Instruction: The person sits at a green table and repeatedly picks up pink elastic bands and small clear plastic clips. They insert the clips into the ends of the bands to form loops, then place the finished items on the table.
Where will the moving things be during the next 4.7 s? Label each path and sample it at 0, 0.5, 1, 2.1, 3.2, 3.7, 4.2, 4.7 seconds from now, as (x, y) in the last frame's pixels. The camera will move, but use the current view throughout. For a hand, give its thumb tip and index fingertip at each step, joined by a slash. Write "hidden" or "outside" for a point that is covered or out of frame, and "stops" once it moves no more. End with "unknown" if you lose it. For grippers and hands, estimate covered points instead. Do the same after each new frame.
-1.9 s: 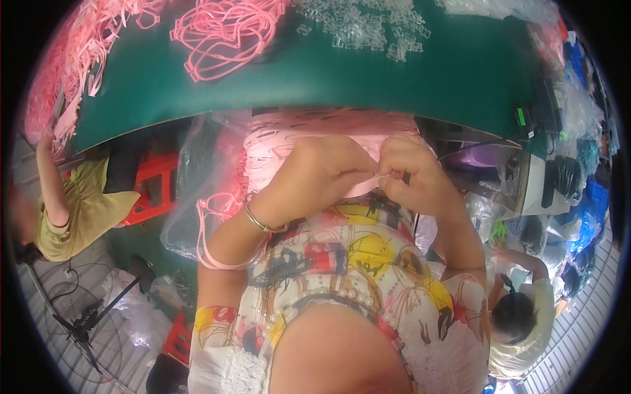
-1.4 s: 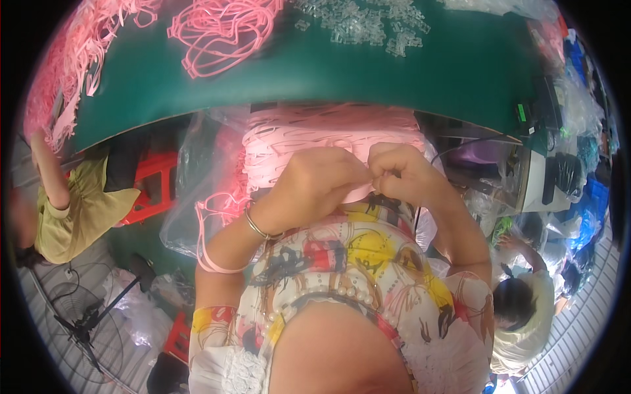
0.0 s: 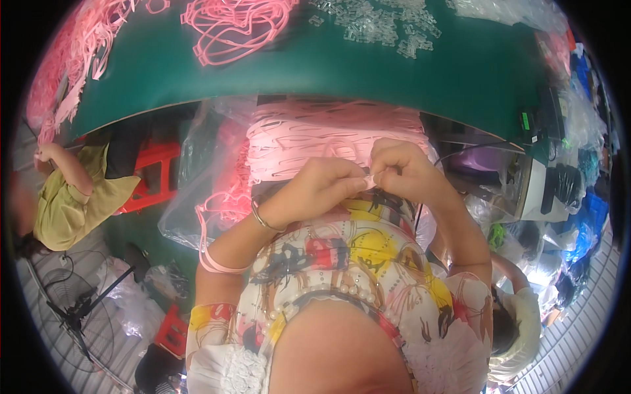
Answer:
pink goggle frame with strap: (369, 181) (362, 186) (363, 179) (363, 175) (334, 180) (265, 160) (213, 196) (222, 228)
small clear plastic clip: (368, 174) (363, 181) (353, 176) (355, 175) (340, 178) hidden hidden hidden
left hand: (362, 185)/(365, 187) (354, 181)/(364, 195) (346, 179)/(349, 180) (347, 177)/(350, 179) (332, 187)/(335, 178) (249, 164)/(268, 154) (276, 164)/(290, 150) (377, 161)/(381, 139)
right hand: (380, 180)/(380, 184) (373, 182)/(375, 182) (362, 183)/(364, 175) (359, 183)/(360, 165) (348, 179)/(340, 172) (290, 151)/(281, 126) (224, 220)/(228, 220) (208, 215)/(203, 203)

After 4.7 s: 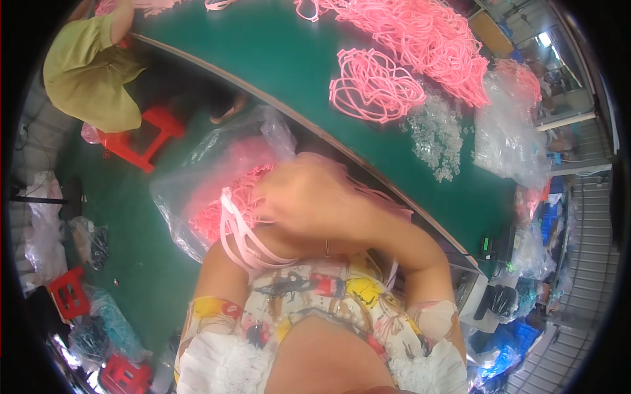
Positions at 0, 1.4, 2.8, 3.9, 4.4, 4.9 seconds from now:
pink goggle frame: hidden (370, 158) (376, 256) (372, 253) (376, 240) (359, 231)
light pink elastic strap: hidden hidden hidden (370, 240) (376, 226) (376, 218)
left hand: (401, 236)/(409, 223) (370, 193)/(390, 179) (374, 250)/(376, 250) (377, 243)/(377, 249) (378, 232)/(379, 227) (365, 217)/(365, 218)
right hand: (265, 209)/(265, 197) (411, 173)/(408, 162) (386, 251)/(385, 244) (385, 248)/(376, 252) (387, 233)/(386, 231) (393, 217)/(392, 215)

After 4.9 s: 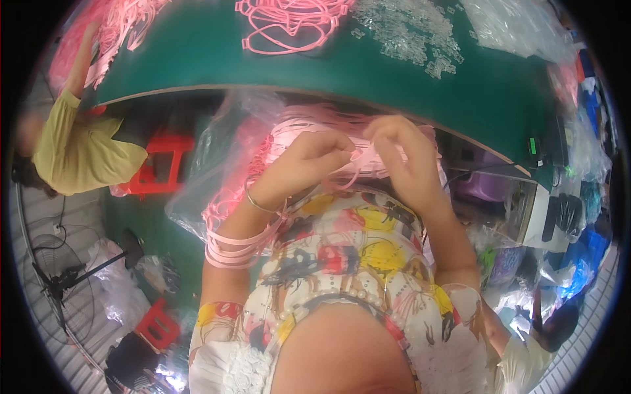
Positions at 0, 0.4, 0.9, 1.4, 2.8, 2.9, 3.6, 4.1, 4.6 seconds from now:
pink goggle frame: (349, 175) (306, 191) (308, 190) (303, 200) hidden hidden hidden hidden hidden
light pink elastic strap: (359, 154) (332, 164) (334, 174) (328, 181) (368, 191) (368, 192) (368, 183) (365, 181) (350, 185)
small clear plastic clip: hidden hidden hidden hidden (404, 72) (406, 74) (397, 102) (391, 113) (344, 176)
left hand: (348, 156)/(353, 157) (308, 164)/(312, 168) (309, 187)/(308, 191) (311, 192)/(305, 200) (349, 202)/(347, 200) (349, 202)/(347, 200) (349, 194)/(347, 196) (348, 190)/(346, 192) (339, 190)/(337, 188)
right hand: (374, 146)/(375, 144) (350, 149)/(349, 157) (354, 153)/(346, 154) (351, 174)/(344, 165) (408, 74)/(406, 63) (415, 77)/(413, 65) (399, 114)/(401, 105) (396, 116)/(398, 110) (353, 173)/(352, 163)

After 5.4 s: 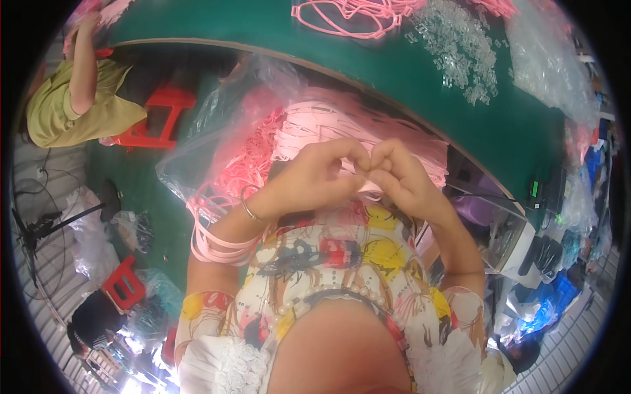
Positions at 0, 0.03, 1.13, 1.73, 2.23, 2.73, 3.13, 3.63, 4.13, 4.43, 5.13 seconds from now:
pink goggle frame: hidden hidden (352, 179) (357, 184) (359, 183) (360, 182) (337, 189) (331, 174) (402, 94) (488, 119) (372, 136)
light pink elastic strap: (368, 185) (369, 186) (362, 157) (352, 171) (359, 168) (362, 173) (365, 164) (356, 149) (367, 144) (383, 156) (377, 170)
small clear plastic clip: (366, 174) (367, 176) (363, 153) (359, 166) (357, 162) (360, 168) (353, 168) (343, 147) (459, 120) (550, 162) hidden
left hand: (361, 179)/(365, 178) (362, 179)/(368, 176) (353, 154)/(359, 153) (362, 182)/(346, 174) (348, 170)/(346, 163) (350, 178)/(349, 171) (344, 168)/(346, 178) (335, 148)/(339, 153) (339, 169)/(354, 180) (288, 139)/(305, 116) (308, 91)/(348, 98)
right hand: (375, 173)/(371, 168) (376, 171)/(371, 166) (366, 151)/(364, 148) (367, 174)/(371, 166) (370, 166)/(368, 163) (364, 158)/(367, 174) (361, 169)/(361, 172) (350, 158)/(350, 148) (475, 117)/(447, 101) (561, 162)/(548, 169) (417, 165)/(407, 151)

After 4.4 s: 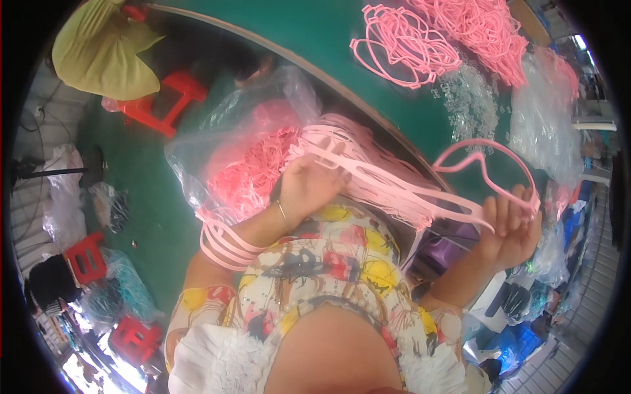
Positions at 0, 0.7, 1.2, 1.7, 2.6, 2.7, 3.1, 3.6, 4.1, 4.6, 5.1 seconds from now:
pink goggle frame: (488, 172) (388, 170) (411, 183) (404, 186) (398, 190) (395, 190) (421, 197) (430, 201) (415, 190) (409, 190) hidden
light pink elastic strap: (399, 187) (386, 199) (392, 193) (388, 197) (394, 200) (392, 199) (394, 175) (401, 190) (406, 197) (407, 202) (405, 195)
left hand: (310, 154)/(329, 138) (353, 117)/(381, 132) (391, 166)/(402, 160) (382, 173)/(398, 164) (394, 173)/(397, 169) (392, 173)/(395, 172) (380, 157)/(385, 172) (387, 181)/(381, 192) (394, 183)/(386, 188) (416, 169)/(410, 167) (439, 133)/(436, 128)
right hand: (539, 209)/(528, 214) (417, 202)/(410, 189) (395, 205)/(424, 162) (392, 208)/(418, 164) (376, 201)/(403, 157) (376, 193)/(396, 152) (403, 205)/(410, 175) (414, 210)/(418, 189) (421, 204)/(420, 206) (423, 216)/(423, 218) (418, 206)/(423, 207)

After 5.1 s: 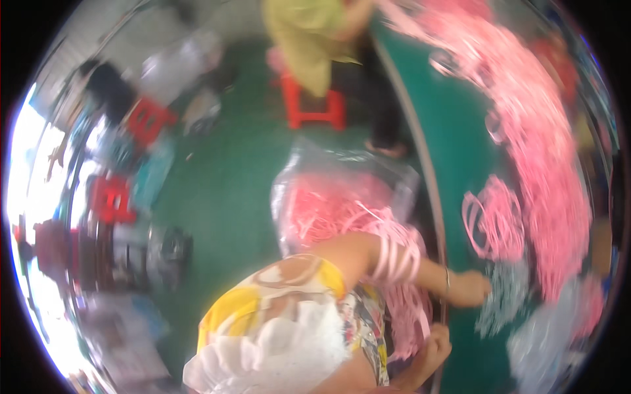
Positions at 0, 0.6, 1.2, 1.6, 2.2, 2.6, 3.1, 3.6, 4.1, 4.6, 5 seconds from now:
pink goggle frame: hidden hidden hidden hidden (447, 319) (443, 319) (446, 321) (443, 320) (428, 331) (414, 340) (416, 339)
light pink elastic strap: (424, 325) (424, 304) (420, 314) (430, 323) (420, 330) stops
small clear plastic clip: hidden hidden hidden hidden (433, 321) (431, 327) (431, 328) (428, 330) (427, 331) (423, 329) (420, 327)
left hand: (473, 304)/(474, 300) (469, 297)/(472, 291) (462, 300)/(464, 295) (447, 302)/(452, 297) (425, 321)/(438, 317) (426, 326)/(436, 323) (431, 323)/(436, 324) (426, 322)/(430, 322) (427, 328)/(435, 328) (419, 329)/(426, 325) (414, 326)/(412, 323)
right hand: (426, 338)/(427, 341) (425, 297)/(429, 299) (426, 304)/(430, 307) (434, 336)/(438, 338) (425, 341)/(429, 340) (423, 343)/(427, 342) (422, 342)/(427, 343) (424, 340)/(427, 341) (422, 339)/(422, 339) (418, 332)/(415, 335) (422, 332)/(418, 334)

